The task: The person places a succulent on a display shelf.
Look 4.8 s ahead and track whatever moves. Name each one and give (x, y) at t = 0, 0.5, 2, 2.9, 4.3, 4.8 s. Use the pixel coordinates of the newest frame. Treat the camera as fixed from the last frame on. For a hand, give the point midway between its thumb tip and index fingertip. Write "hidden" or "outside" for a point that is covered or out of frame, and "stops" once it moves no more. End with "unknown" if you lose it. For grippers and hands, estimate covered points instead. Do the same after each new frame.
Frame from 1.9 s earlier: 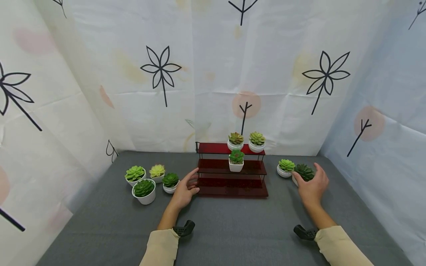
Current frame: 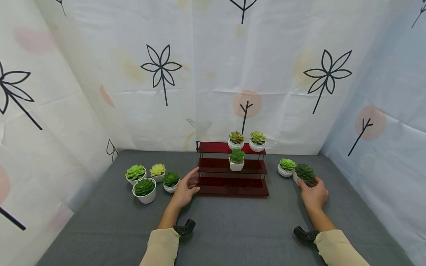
dark green succulent in square white pot: (304, 174) (305, 174) (287, 173) (272, 163) (260, 161) (259, 161)
right hand: (309, 180) (311, 180) (291, 178) (276, 167) (265, 165) (264, 166)

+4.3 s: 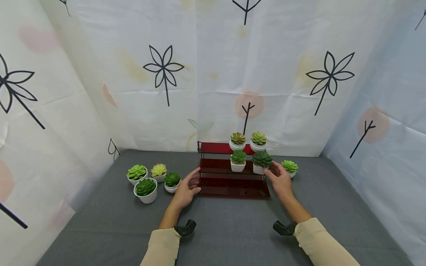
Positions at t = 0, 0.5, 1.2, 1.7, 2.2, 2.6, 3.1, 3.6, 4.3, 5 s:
right hand: (266, 166) (266, 167) (266, 166) (288, 166) (301, 169) (303, 171) (300, 172) (297, 170) (293, 172) (292, 173)

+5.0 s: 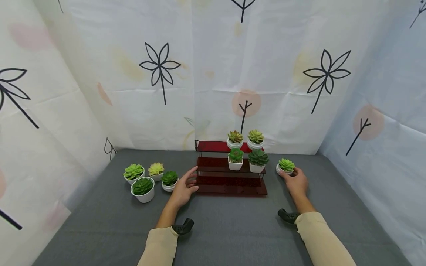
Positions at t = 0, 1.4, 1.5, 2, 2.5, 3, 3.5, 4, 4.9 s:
lime green succulent in ribbed white pot: (286, 167) (277, 183) (276, 183) (267, 183) (260, 184) (257, 183) stops
right hand: (289, 171) (279, 187) (277, 187) (269, 186) (263, 187) (260, 186) stops

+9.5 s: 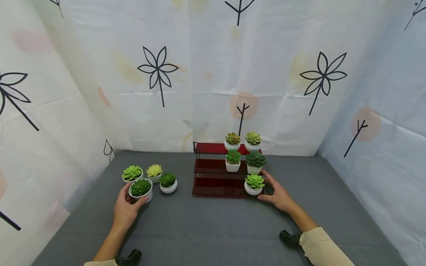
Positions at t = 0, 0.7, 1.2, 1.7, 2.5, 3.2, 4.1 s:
green succulent in wide round white pot: (141, 190) (139, 197) (145, 193) (159, 184) (173, 166) (191, 154) (202, 144)
left hand: (136, 190) (134, 196) (141, 193) (155, 186) (169, 166) (188, 153) (199, 143)

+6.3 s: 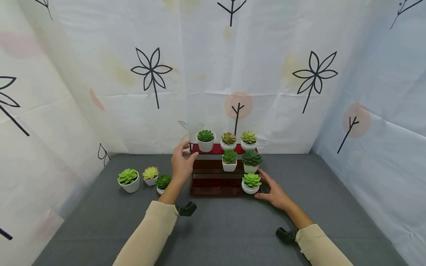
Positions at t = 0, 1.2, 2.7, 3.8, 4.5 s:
deep green succulent in small ribbed white pot: (164, 184) (164, 184) (165, 185) (167, 185) (173, 181)
left hand: (192, 147) (167, 176) (161, 185) (162, 188) (169, 182)

